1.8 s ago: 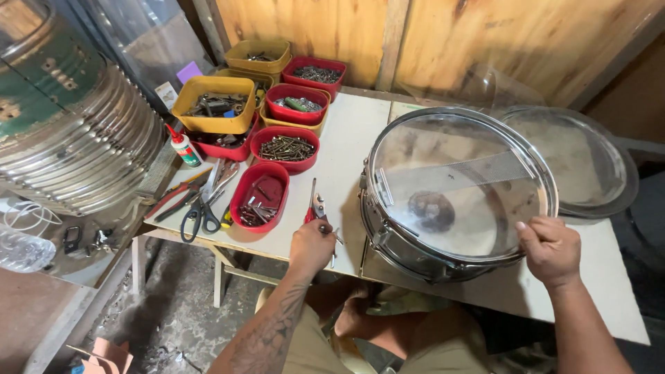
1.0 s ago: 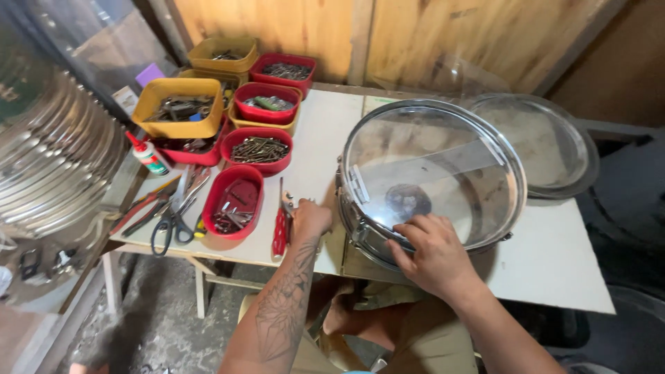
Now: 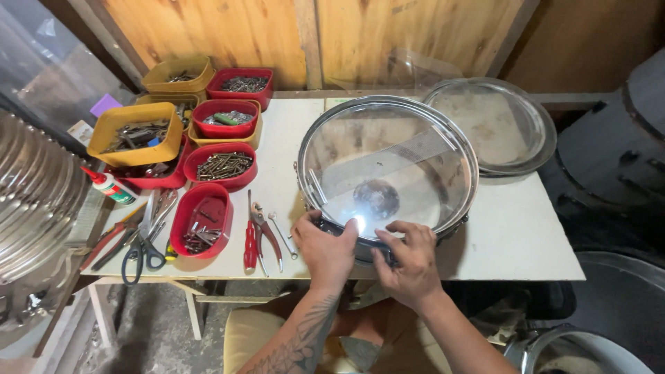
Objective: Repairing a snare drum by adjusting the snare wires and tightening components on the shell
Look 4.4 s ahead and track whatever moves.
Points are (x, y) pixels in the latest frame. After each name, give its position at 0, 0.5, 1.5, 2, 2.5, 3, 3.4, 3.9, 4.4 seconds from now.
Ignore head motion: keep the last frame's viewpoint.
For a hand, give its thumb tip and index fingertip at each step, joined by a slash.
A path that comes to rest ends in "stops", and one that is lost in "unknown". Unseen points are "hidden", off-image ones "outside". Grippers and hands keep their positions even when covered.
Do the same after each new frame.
dark L-shaped hex key: hidden hidden hidden hidden hidden (292, 213) (303, 209) (316, 205) (330, 201)
left hand: (353, 221)/(320, 217) (337, 242)/(309, 216) (304, 202)/(299, 194) (347, 209)/(342, 197) (334, 250)/(329, 238) (290, 215)/(277, 202) (307, 190)/(303, 187) (329, 201)/(320, 184) (341, 219)/(336, 197)

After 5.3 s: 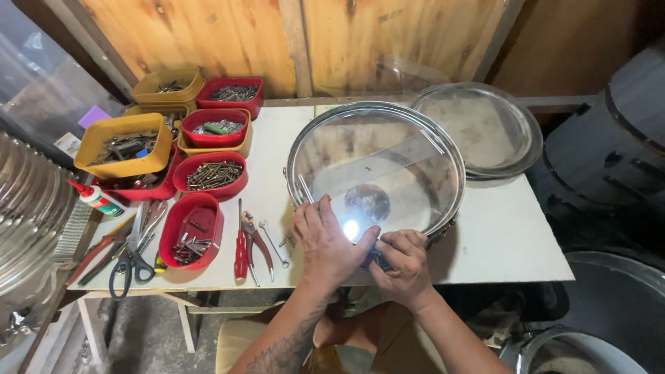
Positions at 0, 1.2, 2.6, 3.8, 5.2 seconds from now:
left hand: (379, 230)/(325, 195) (317, 236)/(325, 219) (269, 271)/(266, 253) (374, 255)/(373, 250) (371, 247)/(373, 251)
right hand: (368, 254)/(373, 251) (364, 253)/(368, 241) (341, 255)/(349, 239) (423, 217)/(422, 235) (418, 221)/(423, 234)

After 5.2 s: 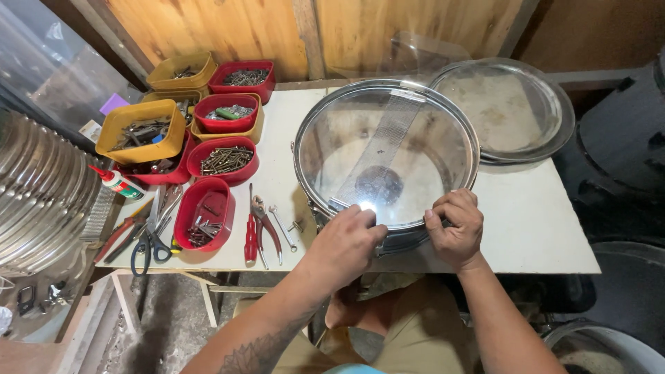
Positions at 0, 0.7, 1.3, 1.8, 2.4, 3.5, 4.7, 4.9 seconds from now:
T-shaped metal drum key: (295, 226) (295, 226) hidden hidden (306, 196) (307, 189) (307, 191) (287, 174)
left hand: (375, 235)/(377, 238) (281, 240)/(285, 232) (302, 231)/(302, 232) (290, 222)/(291, 219) (307, 198)/(306, 188) (312, 197)/(309, 190) (310, 199)/(307, 197) (297, 174)/(295, 179)
right hand: (425, 208)/(431, 222) (427, 206)/(427, 210) (394, 185)/(395, 184) (392, 189)/(393, 184) (385, 195)/(396, 173) (411, 179)/(405, 151) (351, 159)/(350, 134) (360, 156)/(359, 122)

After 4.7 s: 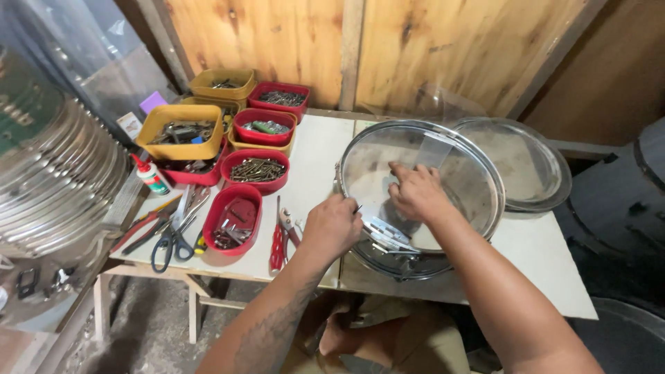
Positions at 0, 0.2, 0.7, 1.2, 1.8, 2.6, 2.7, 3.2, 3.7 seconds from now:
T-shaped metal drum key: (357, 209) (347, 190) hidden hidden (290, 229) stops
left hand: (358, 216)/(353, 215) (355, 192)/(347, 196) (306, 243)/(305, 245) (302, 220)/(297, 216) (379, 261)/(368, 237) (342, 245)/(361, 232) (344, 234)/(351, 225) (297, 239)/(297, 253) (338, 266)/(324, 248)
right hand: (391, 186)/(390, 164) (405, 184)/(406, 155) (493, 284)/(498, 267) (495, 282)/(495, 268) (468, 248)/(476, 241) (438, 251)/(450, 246) (438, 253)/(450, 246) (433, 249)/(445, 246) (369, 251)/(385, 257)

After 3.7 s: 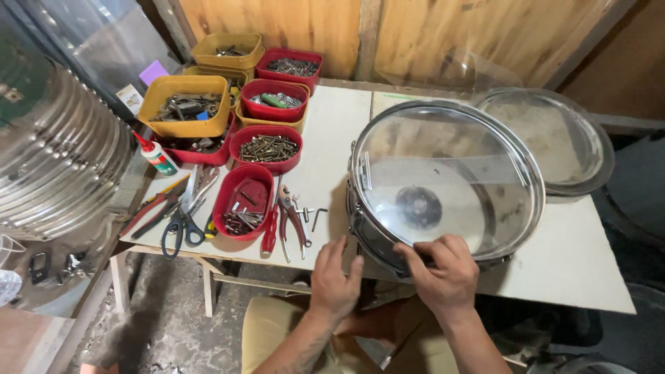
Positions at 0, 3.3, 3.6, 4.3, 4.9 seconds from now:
chrome snare drum with clear head: (445, 189) (435, 179) stops
grey cloth rag: hidden (540, 360) outside (551, 346) (504, 343)
left hand: (361, 258)/(344, 237) (564, 317)/(541, 327) (608, 367)/outside (578, 351)/(559, 342) (484, 305)/(482, 296)
right hand: (398, 245)/(415, 252) outside/(568, 357) unknown

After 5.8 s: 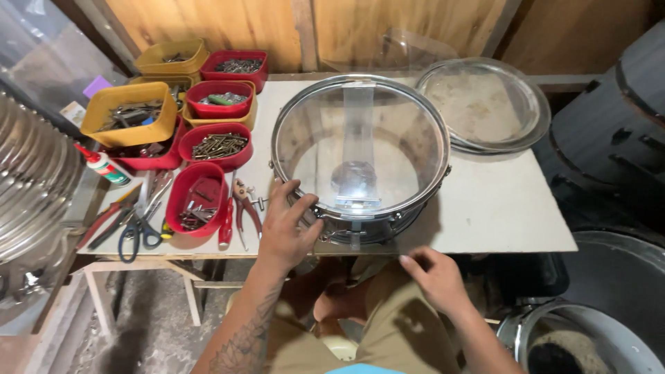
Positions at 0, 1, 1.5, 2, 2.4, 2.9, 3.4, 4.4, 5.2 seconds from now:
left hand: (320, 220)/(315, 199) (334, 257)/(329, 258) (343, 255)/(337, 265) (348, 247)/(340, 238) (323, 243)/(321, 240) (326, 248)/(319, 235) (342, 235)/(336, 202) (343, 222)/(340, 203) (346, 221)/(342, 201)
right hand: (403, 259)/(407, 264) (350, 251)/(348, 256) (349, 254)/(347, 258) (349, 251)/(350, 255) (351, 250)/(352, 253) (349, 244)/(344, 250) (348, 248)/(355, 263) (373, 220)/(374, 202) (364, 227)/(360, 209)

